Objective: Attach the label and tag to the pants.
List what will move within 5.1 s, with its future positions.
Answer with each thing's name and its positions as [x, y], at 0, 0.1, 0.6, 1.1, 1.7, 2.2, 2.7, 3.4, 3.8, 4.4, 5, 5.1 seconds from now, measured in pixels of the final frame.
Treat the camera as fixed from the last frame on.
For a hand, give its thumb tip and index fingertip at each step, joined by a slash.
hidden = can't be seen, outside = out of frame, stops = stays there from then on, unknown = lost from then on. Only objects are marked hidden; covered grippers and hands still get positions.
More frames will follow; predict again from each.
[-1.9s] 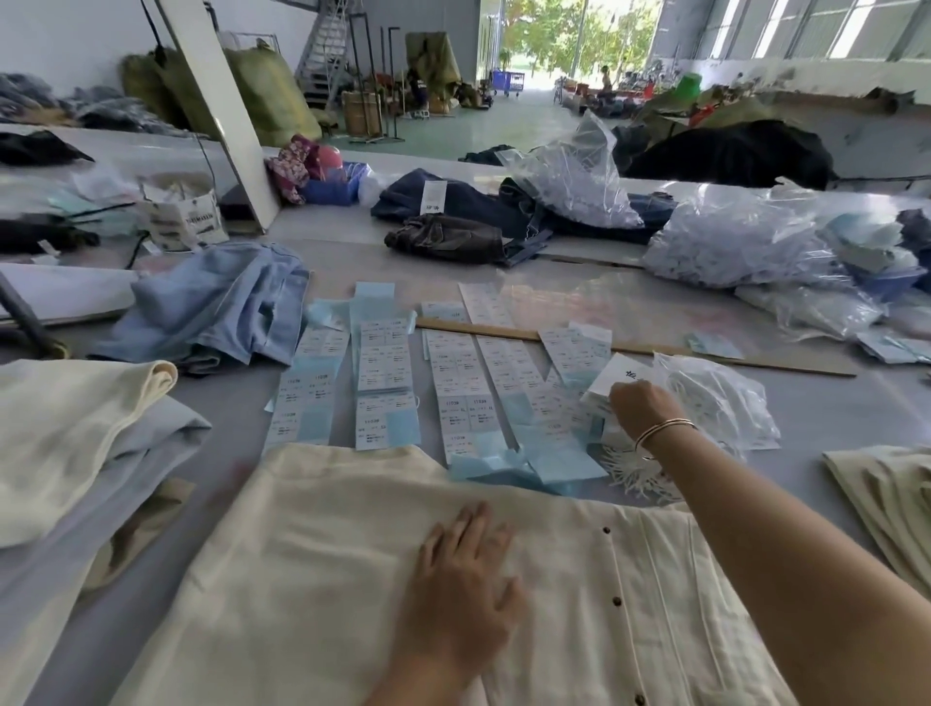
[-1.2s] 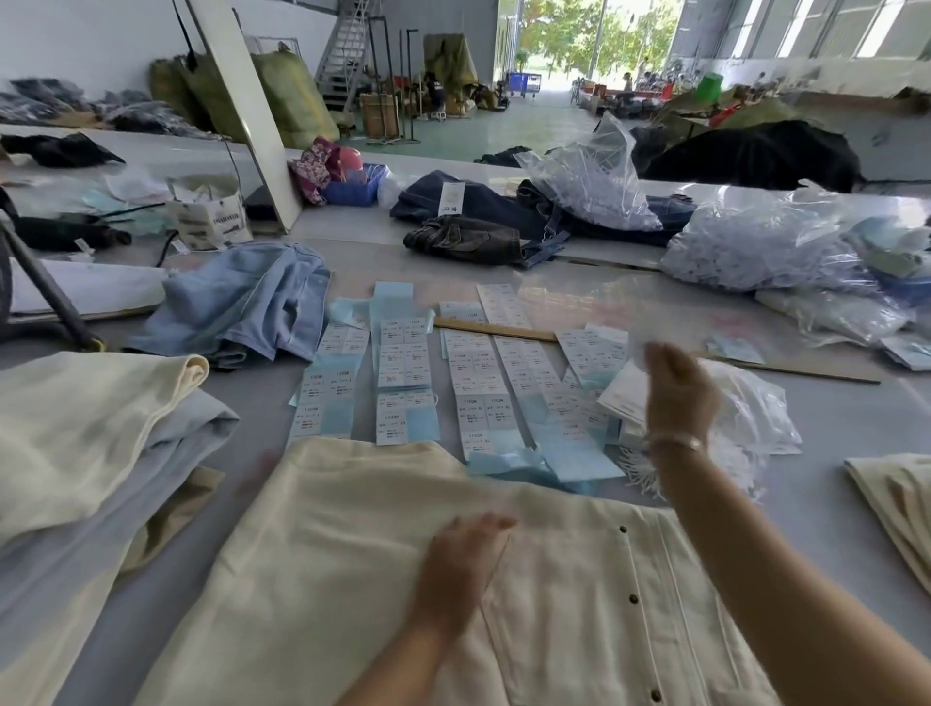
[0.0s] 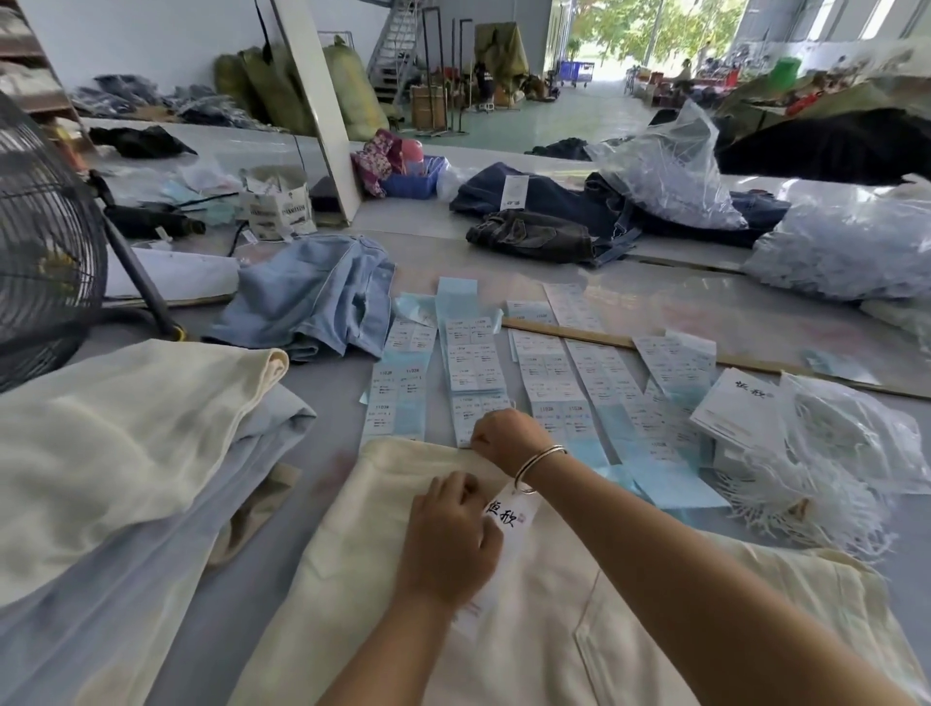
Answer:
white hang tag: [492, 553] [493, 556] [491, 553] [492, 550] [492, 549] [491, 551] [444, 487] [606, 612] [602, 616] [610, 621] [600, 606] [612, 593]
small white sticker label: [464, 429] [464, 429] [459, 435] [461, 438] [461, 438] [531, 467] [623, 506] [649, 546] [595, 599] [586, 591] [579, 585] hidden
left hand: [483, 528]/[479, 524] [483, 537]/[483, 512] [482, 516]/[479, 466] [486, 517]/[478, 465] [484, 517]/[475, 481] [484, 532]/[476, 506] [444, 471]/[454, 479] [570, 571]/[595, 586] [564, 562]/[592, 574] [618, 591]/[611, 577] [593, 564]/[592, 569] [607, 543]/[602, 551]
right hand: [474, 432]/[483, 442] [466, 440]/[477, 447] [464, 451]/[473, 459] [466, 451]/[474, 458] [461, 448]/[472, 457] [535, 377]/[533, 383] [644, 520]/[638, 522] [675, 597]/[666, 577] [615, 641]/[604, 616] [611, 660]/[598, 649] outside/[624, 699] [689, 695]/[660, 671]

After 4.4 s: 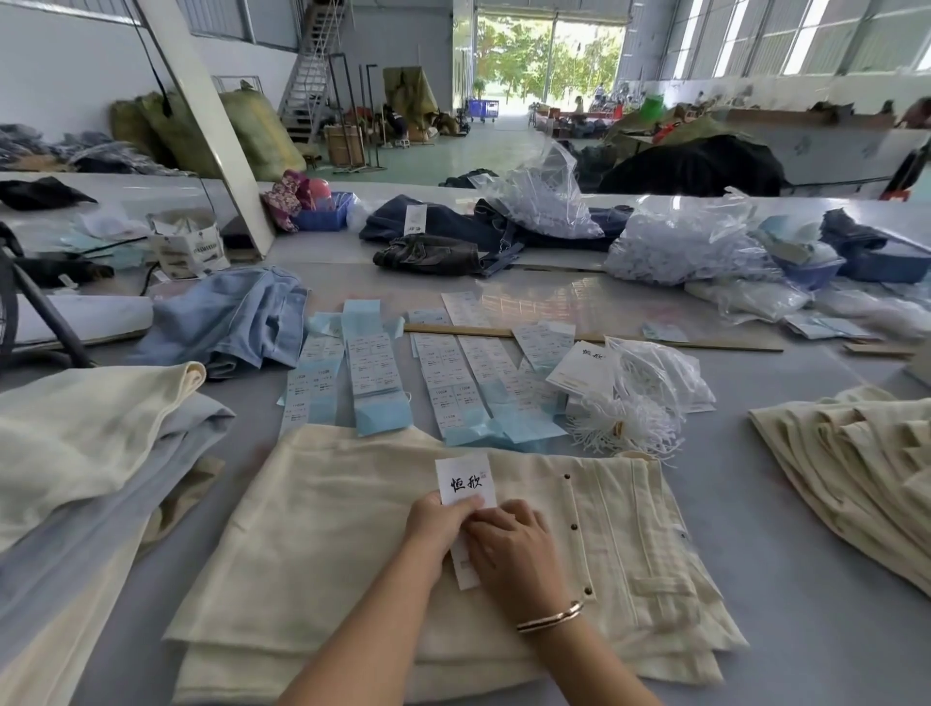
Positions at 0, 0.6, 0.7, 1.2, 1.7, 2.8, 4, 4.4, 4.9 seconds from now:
white hang tag: [470, 517] [465, 511] [475, 503] [522, 520] [524, 522] [641, 470] [465, 542] [495, 583] [489, 558]
small white sticker label: [466, 512] [465, 512] hidden hidden hidden hidden [465, 545] [495, 582] [488, 558]
white tag string: hidden hidden hidden hidden hidden [646, 383] [499, 498] hidden hidden
left hand: [484, 502]/[480, 495] [468, 490]/[468, 494] [474, 470]/[472, 478] [518, 487]/[501, 471] [519, 486]/[506, 477] [632, 437]/[636, 409] [458, 487]/[486, 500] [494, 522]/[513, 516] [479, 504]/[495, 497]
right hand: [469, 540]/[465, 540] [490, 615]/[489, 575] [520, 549]/[509, 546] [671, 409]/[667, 411] [638, 396]/[635, 403] [656, 372]/[645, 378] [507, 487]/[502, 504] [491, 523]/[490, 527] [524, 496]/[516, 503]

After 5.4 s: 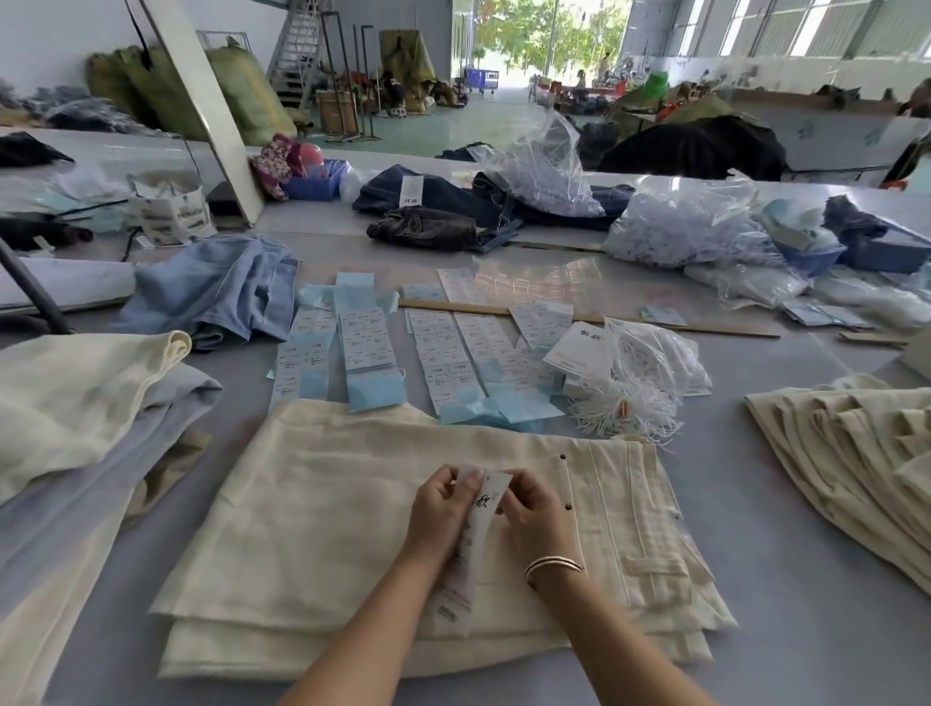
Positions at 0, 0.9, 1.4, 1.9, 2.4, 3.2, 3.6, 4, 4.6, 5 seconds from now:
white hang tag: [468, 550] [478, 553] [478, 552] [462, 546] [488, 550] [741, 481] [774, 585] [755, 560] [668, 513] [665, 505]
small white sticker label: [467, 547] [473, 549] [474, 548] [462, 543] [485, 549] [741, 481] hidden hidden hidden hidden
white tag string: hidden hidden hidden [496, 472] [525, 470] [790, 412] [633, 533] [630, 522] [638, 515] [644, 480]
left hand: [479, 471]/[482, 487] [480, 478]/[469, 466] [480, 481]/[482, 481] [478, 456]/[475, 464] [519, 455]/[524, 452] [645, 532]/[631, 532] [636, 520]/[630, 521] [620, 511]/[627, 519] [607, 495]/[610, 501] [605, 453]/[616, 455]
right hand: [493, 492]/[488, 492] [497, 499]/[493, 495] [498, 493]/[487, 482] [528, 473]/[524, 454] [547, 465]/[549, 469] [792, 389]/[786, 388] [642, 542]/[641, 547] [639, 522]/[647, 551] [667, 499]/[664, 506] [675, 485]/[671, 451]

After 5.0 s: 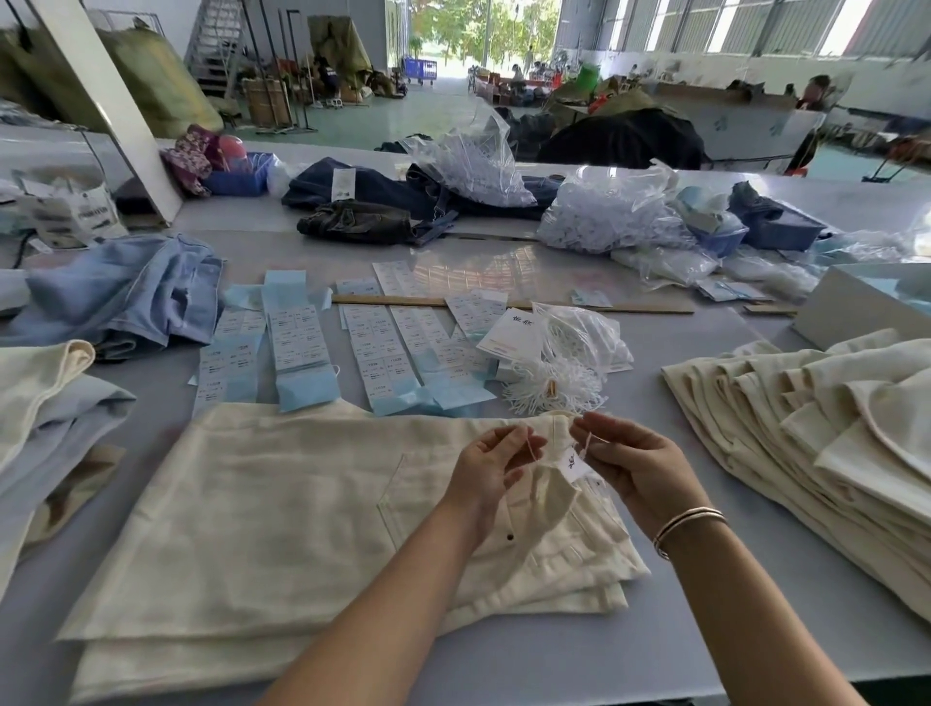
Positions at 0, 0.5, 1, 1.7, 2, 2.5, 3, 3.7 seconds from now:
white hang tag: [579, 472] [593, 480] [592, 483] [599, 501] hidden hidden hidden [595, 442]
white tag string: [560, 451] [587, 446] [580, 447] [573, 445] [572, 444] [572, 445] [570, 449] [569, 453]
left hand: [527, 430]/[536, 430] [568, 444]/[569, 427] [563, 443]/[558, 427] [562, 447]/[557, 429] [564, 444]/[557, 426] [566, 447]/[560, 434] stops
right hand: [587, 452]/[582, 422] [588, 423]/[581, 398] [576, 428]/[573, 412] [576, 441]/[571, 436] [576, 442]/[564, 435] [571, 440]/[563, 427] [571, 445]/[561, 433] [569, 452]/[561, 442]

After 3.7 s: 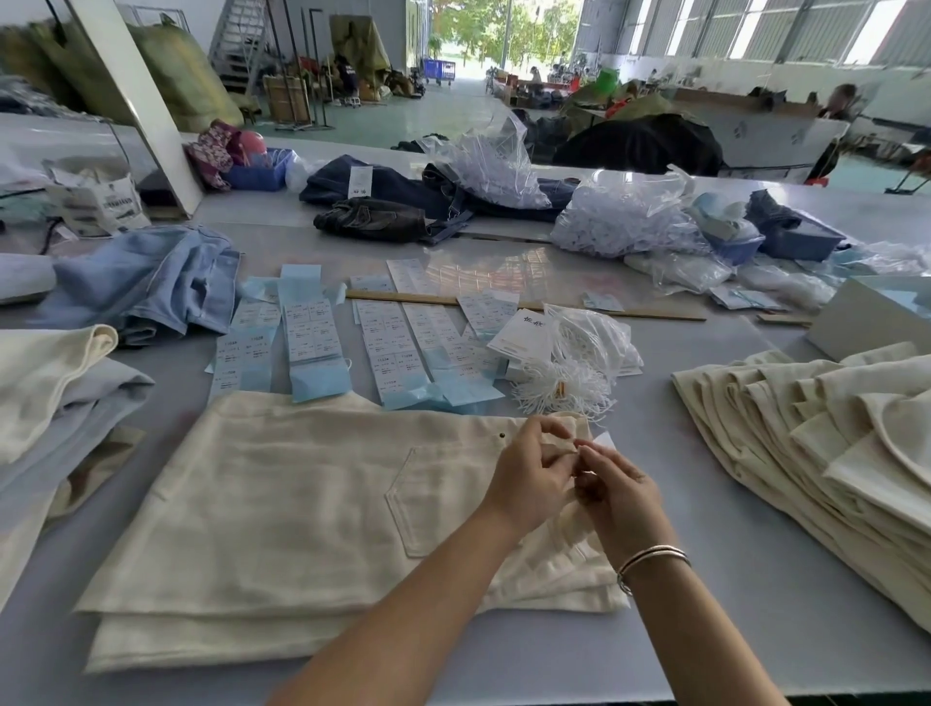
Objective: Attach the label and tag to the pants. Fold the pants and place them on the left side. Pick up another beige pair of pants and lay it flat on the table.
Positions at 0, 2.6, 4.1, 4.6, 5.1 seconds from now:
second beige pants: [38, 378] outside [366, 422] [386, 478] [365, 489]
left hand: [573, 454]/[570, 439] [53, 336]/[32, 352] [81, 266]/[54, 291] [370, 462]/[343, 433] [429, 499]/[432, 469]

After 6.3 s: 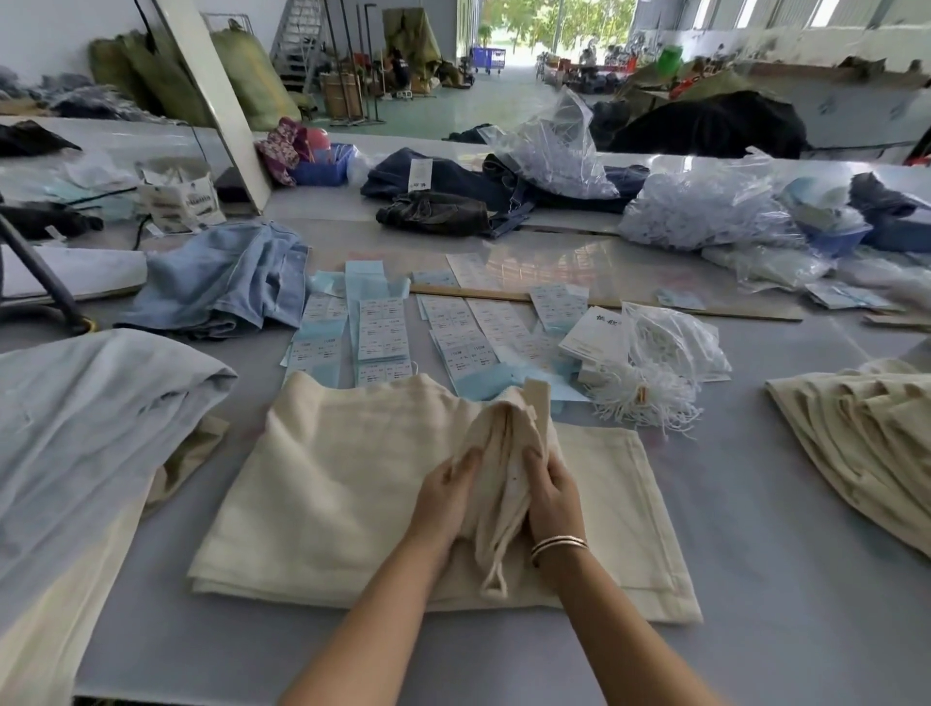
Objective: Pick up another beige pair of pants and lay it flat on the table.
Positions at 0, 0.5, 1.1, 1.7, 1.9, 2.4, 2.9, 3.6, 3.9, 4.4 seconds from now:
second beige pants: [436, 495] [436, 494] [433, 494] [434, 491] [436, 490] [435, 493] [429, 491] [431, 492] [430, 494] [438, 515]
left hand: [480, 446]/[492, 456] [535, 475]/[508, 442] [508, 459]/[500, 460] [510, 453]/[505, 453] [514, 454]/[504, 456] [578, 463]/[537, 447] [517, 479]/[511, 459] [538, 464]/[530, 440] [572, 443]/[595, 451] [560, 511]/[539, 457]
right hand: [524, 447]/[511, 454] [536, 449]/[516, 455] [516, 483]/[528, 436] [597, 464]/[598, 450] [557, 480]/[575, 457] [575, 482]/[564, 467] [572, 499]/[577, 454] [588, 501]/[598, 450] [659, 495]/[665, 447] [685, 416]/[668, 412]

